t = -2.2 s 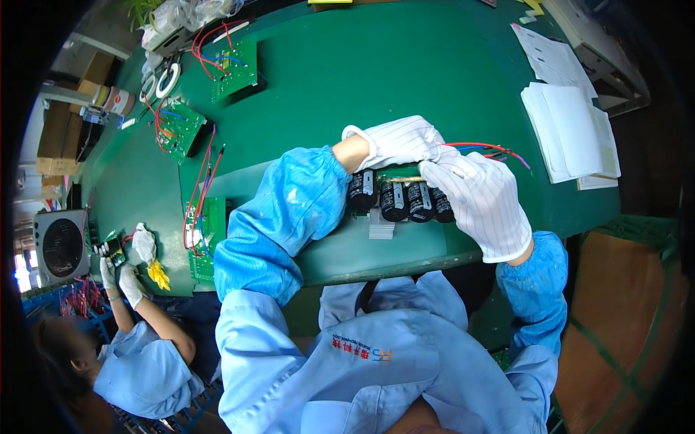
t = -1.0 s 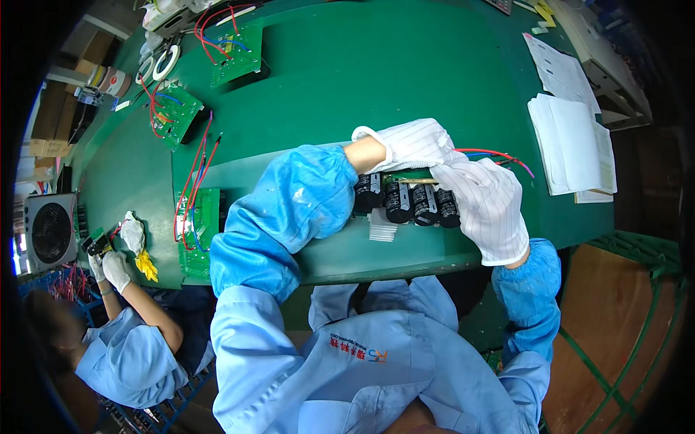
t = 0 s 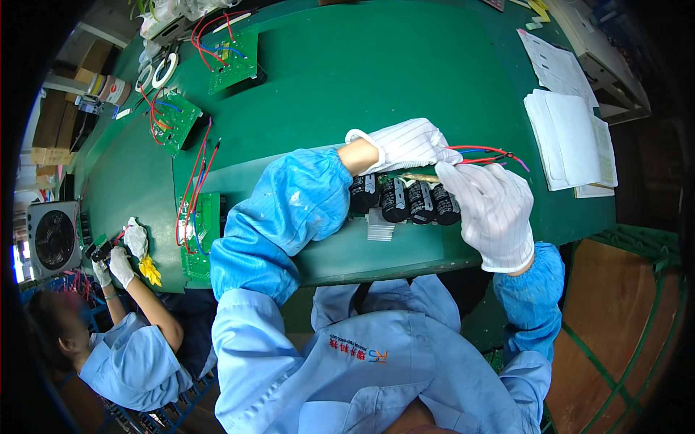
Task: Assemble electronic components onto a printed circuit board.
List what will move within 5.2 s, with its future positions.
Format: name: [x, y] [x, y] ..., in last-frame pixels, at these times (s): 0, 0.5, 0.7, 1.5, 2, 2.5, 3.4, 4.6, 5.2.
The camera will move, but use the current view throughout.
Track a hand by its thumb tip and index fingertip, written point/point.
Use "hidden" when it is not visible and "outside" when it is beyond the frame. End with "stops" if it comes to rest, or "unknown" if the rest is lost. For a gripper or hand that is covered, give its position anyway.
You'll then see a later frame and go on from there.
green circuit board with four black capacitors and heat sink: [401, 194] [398, 185] [345, 131] [403, 156] [397, 179] [457, 152] [500, 186] [413, 169] [367, 198]
small knife with yellowish tape-wrapped handle: [427, 178] [517, 212] [536, 221] [450, 144] [435, 152] [497, 121] [548, 169] hidden [477, 213]
left hand: [454, 163]/[432, 163] [414, 141]/[416, 146] [347, 103]/[377, 100] [350, 133]/[371, 125] [299, 120]/[304, 103] [301, 117]/[308, 100] [400, 162]/[426, 145] [331, 155]/[384, 146] [388, 204]/[366, 139]
right hand: [464, 194]/[447, 168] [534, 226]/[535, 211] [547, 233]/[548, 221] [448, 197]/[452, 173] [434, 198]/[432, 170] [519, 165]/[503, 157] [557, 222]/[541, 204] [472, 188]/[450, 173] [474, 238]/[475, 210]

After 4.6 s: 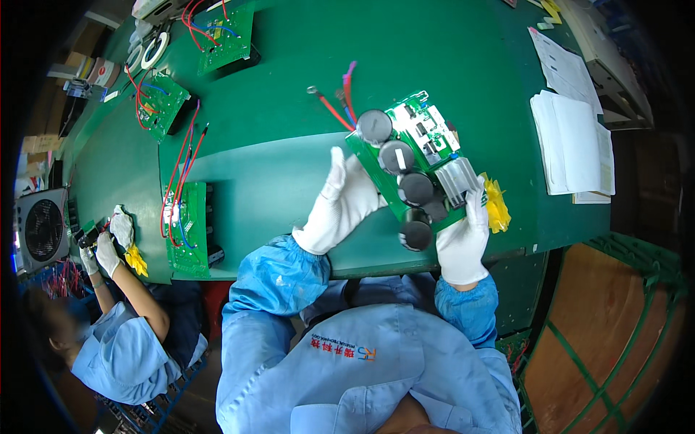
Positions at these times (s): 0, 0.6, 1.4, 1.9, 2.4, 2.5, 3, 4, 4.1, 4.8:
green circuit board with four black capacitors and heat sink: [416, 165] [366, 193] [383, 186] [385, 198] [384, 191] [384, 187] [375, 180] [378, 180] [380, 179] [388, 172]
small knife with yellowish tape-wrapped handle: hidden [478, 215] [398, 245] [376, 241] [376, 240] [377, 238] [430, 222] [455, 197] [447, 179] [448, 159]
left hand: [330, 145]/[386, 137] [389, 202]/[369, 129] [425, 159]/[407, 154] [420, 168]/[417, 160] [422, 167]/[416, 147] [407, 152]/[403, 140] [331, 114]/[365, 134] [332, 114]/[360, 128] [329, 112]/[362, 125] [336, 124]/[354, 125]
right hand: [475, 190]/[454, 171] [473, 240]/[476, 212] [418, 246]/[413, 228] [395, 248]/[387, 221] [395, 244]/[388, 217] [394, 242]/[387, 214] [421, 222]/[419, 196] [420, 211]/[458, 168] [405, 213]/[457, 156] [401, 198]/[448, 150]

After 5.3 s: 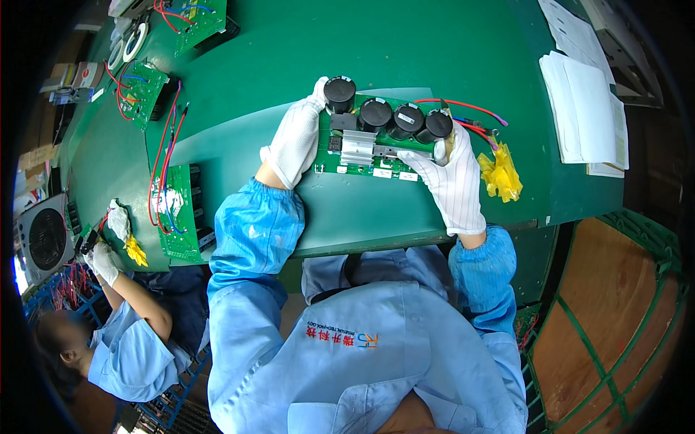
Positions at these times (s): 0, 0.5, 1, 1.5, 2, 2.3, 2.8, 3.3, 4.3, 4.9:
small knife with yellowish tape-wrapped handle: [446, 119] [443, 111] [474, 125] [454, 187] [435, 180] [431, 179] [433, 180] [433, 178] [433, 177] [429, 185]
left hand: [320, 85]/[344, 94] [322, 84]/[343, 95] [320, 90]/[334, 84] [315, 97]/[326, 87] [315, 107]/[324, 89] [317, 105]/[328, 90] [322, 104]/[332, 87] [321, 105]/[331, 86] [318, 106]/[332, 85] [317, 103]/[329, 91]
right hand: [402, 158]/[438, 118] [388, 165]/[445, 111] [456, 142]/[460, 124] [462, 198]/[458, 169] [448, 193]/[447, 168] [445, 194]/[445, 167] [451, 193]/[445, 169] [450, 193]/[443, 169] [447, 190]/[448, 167] [446, 193]/[449, 183]

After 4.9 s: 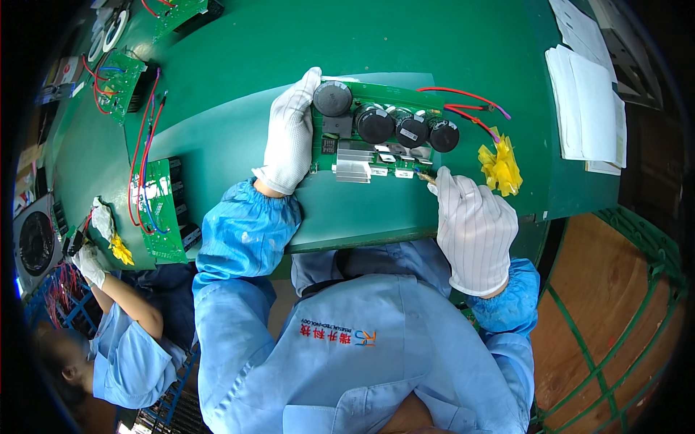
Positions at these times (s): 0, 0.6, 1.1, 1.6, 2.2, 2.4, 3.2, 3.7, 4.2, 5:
small knife with yellowish tape-wrapped handle: [429, 178] [429, 179] [427, 171] [422, 172] [427, 168] [431, 169] [423, 173] [416, 167] [410, 174] [409, 171]
left hand: [308, 87]/[321, 73] [314, 100]/[327, 73] [313, 96]/[324, 75] [311, 97]/[322, 73] [311, 94]/[322, 74] [313, 94]/[323, 74] [312, 89]/[322, 78] [312, 94]/[321, 73] [313, 93]/[324, 75] [313, 99]/[324, 74]
right hand: [447, 187]/[451, 177] [445, 188]/[449, 178] [439, 182]/[444, 166] [436, 186]/[439, 166] [439, 182]/[444, 164] [445, 184]/[446, 162] [440, 187]/[438, 165] [436, 183]/[435, 166] [435, 190]/[428, 168] [436, 175]/[438, 172]

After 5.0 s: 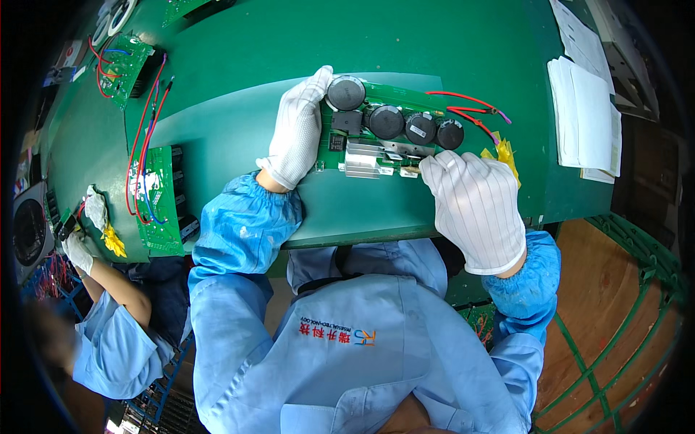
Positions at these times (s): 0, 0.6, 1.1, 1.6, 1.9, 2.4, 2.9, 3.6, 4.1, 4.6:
right hand: [439, 175]/[441, 171] [442, 177]/[439, 169] [435, 172]/[438, 170] [437, 168]/[437, 165] [434, 168]/[437, 168] [445, 173]/[439, 165] [441, 172]/[438, 165] [439, 185]/[428, 155] [433, 177]/[433, 163] [431, 174]/[435, 169]

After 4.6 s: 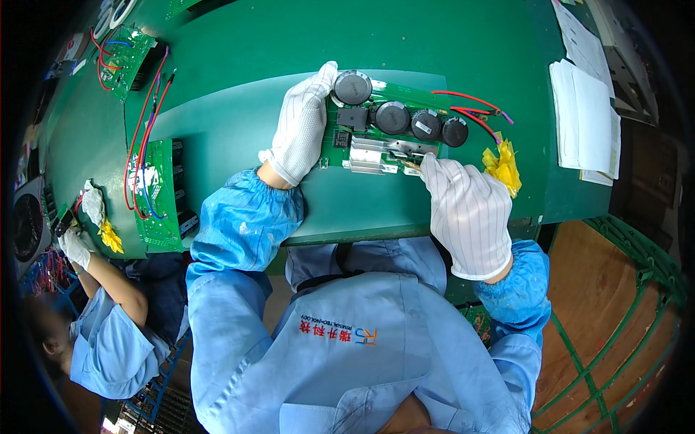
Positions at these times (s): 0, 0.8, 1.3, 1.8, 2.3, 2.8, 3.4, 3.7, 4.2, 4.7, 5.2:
green circuit board with four black capacitors and heat sink: [391, 127] [389, 127] [386, 130] [390, 136] [392, 133] [389, 132] [388, 132] [388, 131] [385, 130] [385, 129] [373, 95]
small knife with yellowish tape-wrapped handle: [415, 166] [410, 169] [421, 171] [438, 189] [404, 178] [408, 178] [426, 183] [426, 182] [419, 180] [416, 179] [479, 201]
left hand: [330, 86]/[340, 67] [323, 92]/[338, 69] [320, 82]/[333, 74] [324, 78]/[344, 79] [327, 73]/[352, 80] [319, 77]/[337, 82] [318, 74]/[339, 82] [320, 79]/[335, 80] [321, 86]/[334, 76] [317, 95]/[333, 70] [280, 25]/[314, 35]
right hand: [437, 173]/[441, 168] [435, 178]/[436, 166] [442, 189]/[440, 166] [455, 208]/[456, 178] [429, 198]/[426, 176] [437, 198]/[431, 175] [451, 208]/[450, 178] [448, 206]/[447, 178] [440, 204]/[439, 174] [440, 201]/[438, 175] [482, 215]/[492, 196]

